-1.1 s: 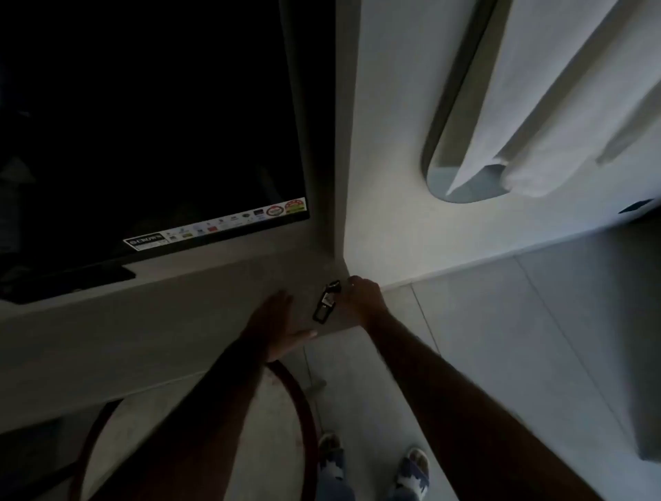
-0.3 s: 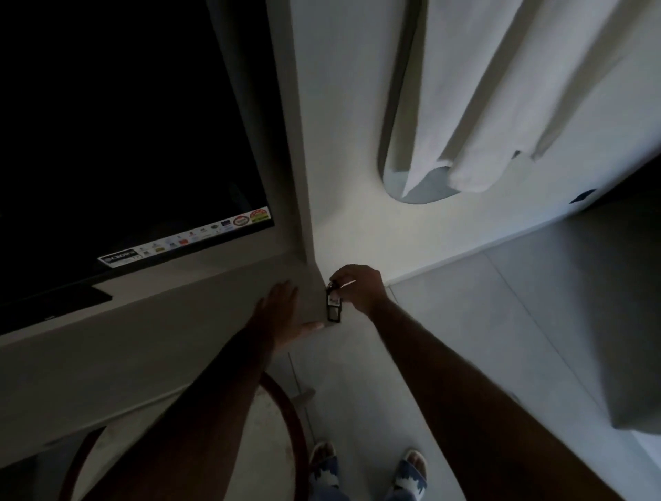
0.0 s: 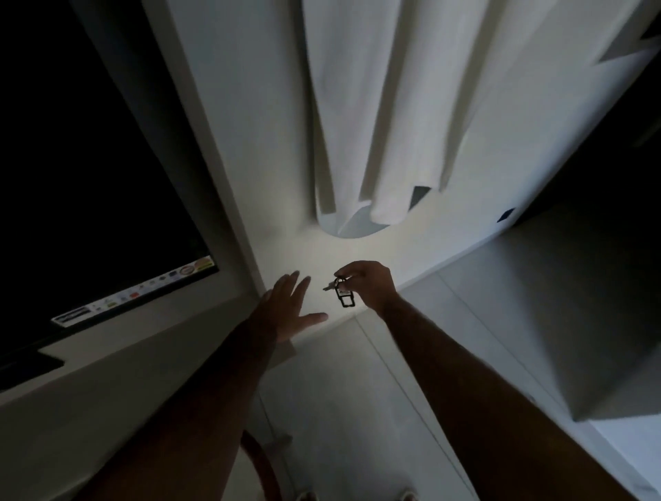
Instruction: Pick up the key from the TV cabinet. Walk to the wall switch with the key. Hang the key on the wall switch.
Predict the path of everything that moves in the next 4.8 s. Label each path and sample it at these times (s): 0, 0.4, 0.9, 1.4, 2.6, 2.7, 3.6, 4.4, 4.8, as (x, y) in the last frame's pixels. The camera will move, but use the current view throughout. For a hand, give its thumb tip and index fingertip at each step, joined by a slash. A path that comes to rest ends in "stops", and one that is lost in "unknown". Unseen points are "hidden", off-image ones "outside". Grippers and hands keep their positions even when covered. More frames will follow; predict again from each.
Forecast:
keys with black tag keychain: (343, 290) (487, 229) outside outside outside outside outside outside outside
left hand: (326, 313)/(306, 274) (446, 252)/(423, 202) outside outside outside outside outside outside outside
right hand: (344, 294)/(340, 280) (488, 230)/(488, 216) outside outside outside outside outside outside outside

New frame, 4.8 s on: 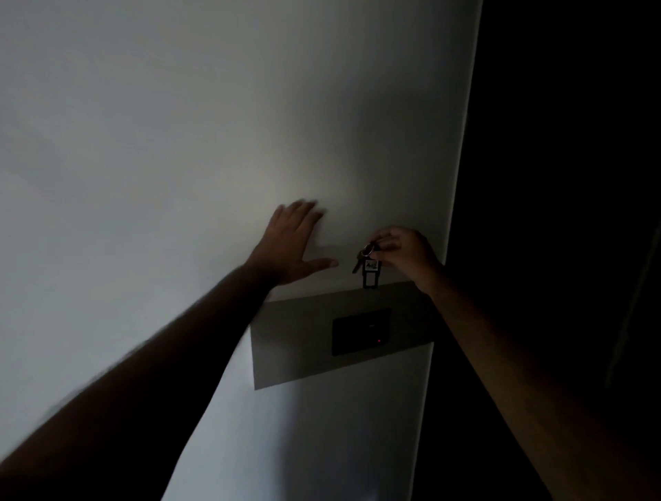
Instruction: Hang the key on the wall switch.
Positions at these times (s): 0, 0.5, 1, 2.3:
keys with black tag keychain: (371, 264) (381, 248) (388, 273) (374, 319)
left hand: (335, 261)/(319, 210) (368, 241)/(333, 200) (378, 244)/(333, 198) (367, 256)/(331, 213)
right hand: (373, 260)/(371, 244) (382, 242)/(378, 229) (390, 268)/(388, 256) (380, 313)/(372, 299)

